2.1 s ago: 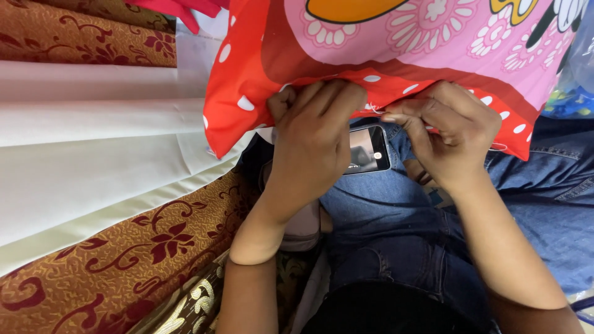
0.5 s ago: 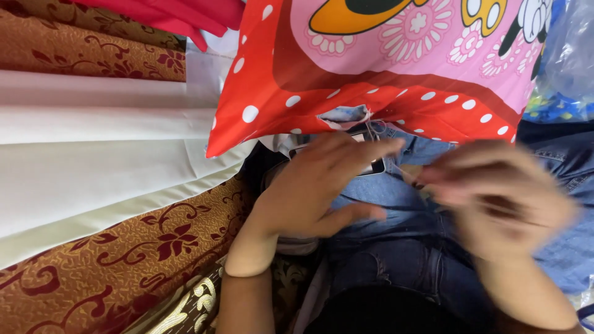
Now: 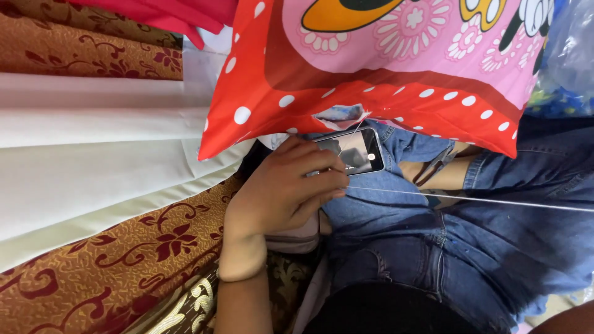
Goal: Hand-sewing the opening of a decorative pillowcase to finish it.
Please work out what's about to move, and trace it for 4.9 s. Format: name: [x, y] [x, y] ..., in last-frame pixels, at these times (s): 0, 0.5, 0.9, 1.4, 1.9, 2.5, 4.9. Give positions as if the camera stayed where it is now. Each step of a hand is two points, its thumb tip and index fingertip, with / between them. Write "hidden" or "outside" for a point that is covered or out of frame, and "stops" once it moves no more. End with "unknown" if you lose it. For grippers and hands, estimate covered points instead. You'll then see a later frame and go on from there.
red and pink cartoon pillow: [381, 56] [381, 56] [380, 61] [378, 61] [376, 63] [382, 62] [343, 73]
sewing needle with white thread: [486, 170] [522, 164] [487, 162] [492, 169] [505, 171] [511, 172] [506, 126]
left hand: [341, 190]/[344, 183] [365, 169]/[359, 167] [352, 141]/[341, 150] [348, 130]/[342, 137] [347, 120]/[345, 128] [357, 145]/[324, 143] [258, 142]/[241, 131]

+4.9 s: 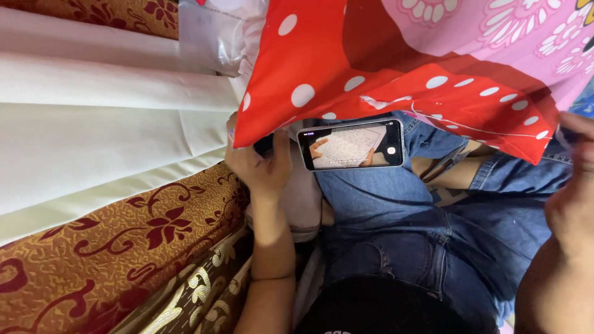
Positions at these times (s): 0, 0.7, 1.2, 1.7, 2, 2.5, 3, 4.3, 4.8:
red and pink cartoon pillow: [418, 51] [409, 52] [409, 48] [418, 44] [436, 35] [446, 32] [448, 27] [441, 34] [441, 32]
sewing needle with white thread: [555, 133] [508, 136] [529, 134] [546, 136] [521, 138] [441, 115] [432, 108] [424, 98] [423, 96]
left hand: [277, 124]/[259, 109] [326, 324]/[373, 310] [341, 230]/[355, 251] [264, 98]/[262, 101] [277, 105]/[268, 113] [392, 108]/[396, 89] [385, 77]/[387, 83] [415, 81]/[407, 82] [406, 79]/[403, 82]
right hand: outside/[563, 117] [497, 142]/[507, 145] [524, 136]/[518, 111] [560, 143]/[564, 139] [519, 139]/[535, 148] [445, 122]/[450, 129] [440, 110]/[442, 117] [428, 98]/[435, 105] [424, 97]/[431, 101]

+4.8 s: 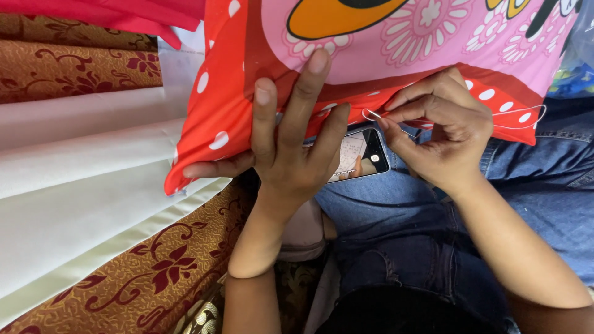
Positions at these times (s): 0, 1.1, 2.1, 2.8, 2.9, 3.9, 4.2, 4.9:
red and pink cartoon pillow: [371, 56] [372, 58] [371, 56] [372, 55] [371, 55] [372, 56] [379, 57] [394, 53]
sewing needle with white thread: [375, 115] [372, 114] [370, 114] [369, 116] [368, 116] [360, 121] [365, 126] [374, 130]
left hand: [341, 111]/[343, 112] [355, 103]/[338, 109] [353, 111]/[335, 109] [349, 108]/[333, 109] [348, 106]/[332, 110] [346, 123]/[346, 115] [372, 174]/[346, 118] [348, 131]/[350, 118]
right hand: [376, 115]/[384, 118] [378, 113]/[377, 115] [376, 116]/[382, 117] [376, 115]/[376, 115] [377, 116]/[375, 114] [367, 113]/[365, 117] [362, 144]/[377, 115] [388, 117]/[395, 126]

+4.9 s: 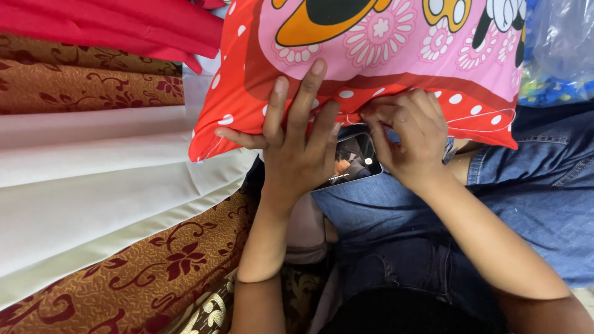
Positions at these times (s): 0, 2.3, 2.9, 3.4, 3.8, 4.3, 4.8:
red and pink cartoon pillow: [368, 58] [374, 49] [356, 53] stops
left hand: [334, 120]/[337, 111] [324, 133]/[337, 128] [308, 105]/[321, 109] [314, 109]/[325, 112] [333, 135]/[324, 112] [330, 128]/[325, 112] [312, 112]/[326, 114]
right hand: [367, 109]/[373, 115] outside/[588, 98] [363, 117]/[363, 112] [364, 115]/[364, 113] [362, 117]/[362, 112] [361, 117]/[362, 113] [369, 109]/[359, 114]

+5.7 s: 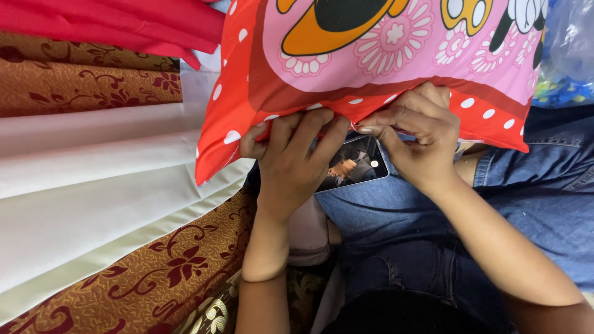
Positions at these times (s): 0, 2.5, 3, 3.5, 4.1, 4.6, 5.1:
red and pink cartoon pillow: [371, 59] [389, 55] [384, 53] [382, 49] [370, 48] stops
sewing needle with white thread: [357, 127] hidden hidden [440, 161] [354, 119] stops
left hand: [330, 124]/[342, 127] [310, 128]/[334, 125] [304, 129]/[330, 119] [319, 120]/[324, 127] [298, 116]/[317, 120] [305, 114]/[313, 121] [308, 113]/[313, 121]

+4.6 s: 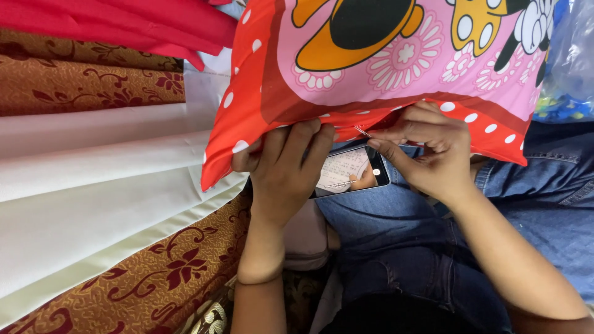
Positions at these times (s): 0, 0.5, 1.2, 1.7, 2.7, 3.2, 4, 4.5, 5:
red and pink cartoon pillow: [384, 65] [384, 65] [383, 66] [382, 67] [381, 70] [381, 71] [400, 70] [409, 69] [399, 67]
sewing needle with white thread: [364, 133] [362, 131] [359, 131] [359, 134] [357, 138] [350, 146] hidden hidden [485, 144]
left hand: [318, 127]/[325, 133] [321, 126]/[325, 134] [319, 124]/[325, 134] [314, 123]/[324, 130] [314, 128]/[329, 130] [321, 143]/[334, 137] [345, 176]/[357, 177] [354, 185]/[355, 179] [331, 141]/[342, 135]
right hand: [366, 140]/[371, 139] [365, 139]/[368, 134] [363, 138]/[365, 134] [371, 133]/[368, 132] [376, 131]/[366, 131] [352, 146]/[367, 139] unknown

